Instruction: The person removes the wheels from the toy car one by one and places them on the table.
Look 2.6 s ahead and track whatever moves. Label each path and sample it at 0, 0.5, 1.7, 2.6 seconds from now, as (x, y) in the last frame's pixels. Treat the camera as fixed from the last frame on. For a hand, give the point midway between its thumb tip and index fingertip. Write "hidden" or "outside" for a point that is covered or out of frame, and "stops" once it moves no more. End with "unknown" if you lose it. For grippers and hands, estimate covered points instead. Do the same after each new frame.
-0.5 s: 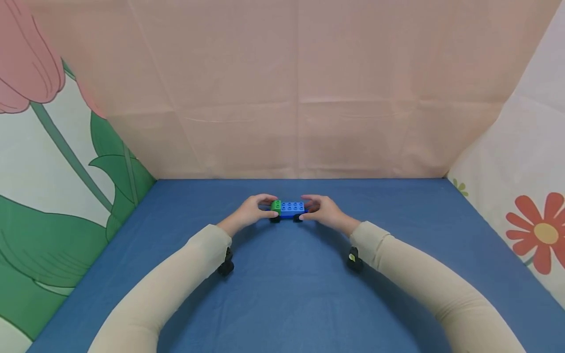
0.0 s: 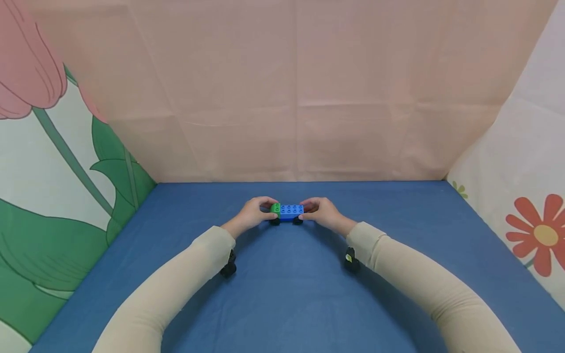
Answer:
black toy wheel: (298, 222) (298, 217) (300, 210) (308, 210)
left hand: (275, 209) (275, 206) (285, 200) (295, 209)
right hand: (295, 210) (296, 206) (296, 196) (300, 196)

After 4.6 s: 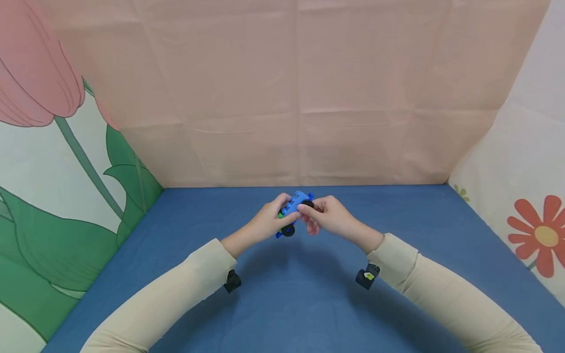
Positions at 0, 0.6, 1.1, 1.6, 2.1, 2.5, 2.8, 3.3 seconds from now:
black toy wheel: (307, 204) (307, 204) (307, 201) (308, 196) (304, 195) (311, 191) (313, 195) (316, 205)
right hand: (298, 216) (299, 217) (297, 214) (303, 199) (304, 192) (311, 187) (314, 192) (317, 202)

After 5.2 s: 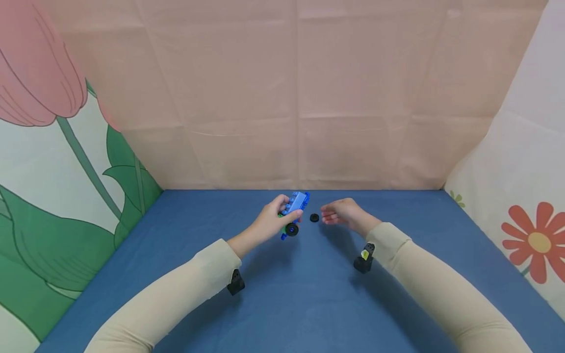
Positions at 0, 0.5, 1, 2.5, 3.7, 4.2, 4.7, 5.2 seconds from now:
black toy wheel: (291, 229) (290, 226) (292, 224) (296, 225) (293, 215) (299, 206) (311, 196) (324, 198)
left hand: (295, 208) (295, 203) (295, 201) (300, 204) (293, 194) (291, 196) (289, 202) (287, 205)
right hand: (319, 209) (310, 214) (297, 228) (292, 239) (286, 226) (294, 209) (308, 195) (323, 196)

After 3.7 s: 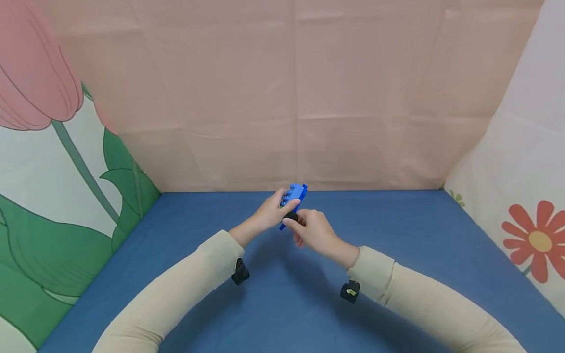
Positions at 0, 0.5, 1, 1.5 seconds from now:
blue and green toy car: (293, 201) (290, 203) (287, 209) (286, 213)
black toy wheel: (292, 217) (298, 208) (310, 198) (324, 199)
left hand: (292, 196) (290, 198) (288, 203) (286, 207)
right hand: (285, 228) (294, 211) (308, 196) (322, 197)

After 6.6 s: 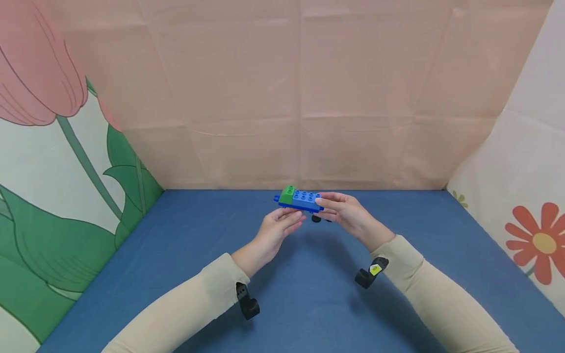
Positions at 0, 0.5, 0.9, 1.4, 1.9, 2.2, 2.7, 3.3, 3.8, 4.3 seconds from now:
blue and green toy car: (299, 200) (293, 203) (290, 208) (294, 210) (298, 220) (296, 223) (296, 223) (295, 225) (295, 223) (292, 220)
black toy wheel: hidden hidden hidden (300, 196) (311, 206) (309, 212) stops
black toy wheel: hidden hidden hidden (306, 221) (303, 235) (295, 239) (291, 239) (293, 243) (292, 241) (291, 236)
right hand: (313, 198) (303, 207) (299, 213) (305, 208) (307, 210) (305, 215) (302, 217) (300, 224) stops

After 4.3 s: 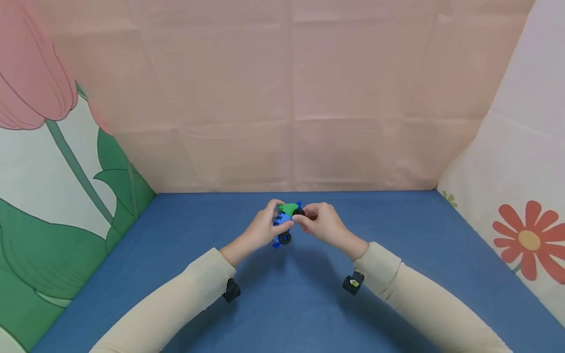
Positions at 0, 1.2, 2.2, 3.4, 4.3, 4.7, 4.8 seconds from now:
black toy wheel: (298, 214) (312, 202) (335, 208) (338, 218) stops
right hand: (294, 223) (311, 202) (335, 207) (342, 211) (309, 220) (295, 235) (292, 239)

